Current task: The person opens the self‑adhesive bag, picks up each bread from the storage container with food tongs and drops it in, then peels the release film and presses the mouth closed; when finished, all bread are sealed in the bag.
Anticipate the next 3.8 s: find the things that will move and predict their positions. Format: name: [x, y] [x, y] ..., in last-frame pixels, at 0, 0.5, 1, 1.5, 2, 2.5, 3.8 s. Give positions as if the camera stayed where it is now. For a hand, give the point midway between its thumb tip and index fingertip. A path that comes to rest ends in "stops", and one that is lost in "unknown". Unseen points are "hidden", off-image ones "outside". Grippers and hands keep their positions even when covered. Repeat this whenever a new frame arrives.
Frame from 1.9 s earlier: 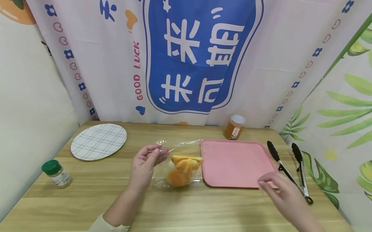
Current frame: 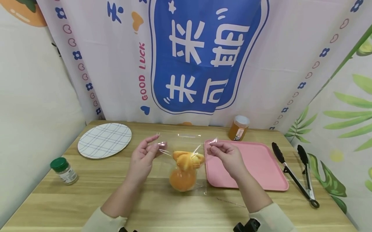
clear plastic bag of bread: [185, 165] [184, 168] [185, 169] [185, 171] [186, 170] [186, 171] [187, 174]
left hand: [155, 140] [157, 144] [156, 146] [154, 149] [159, 150] [158, 151] [173, 155]
right hand: [205, 146] [206, 147] [208, 149] [210, 152] [211, 153] [207, 153] [183, 154]

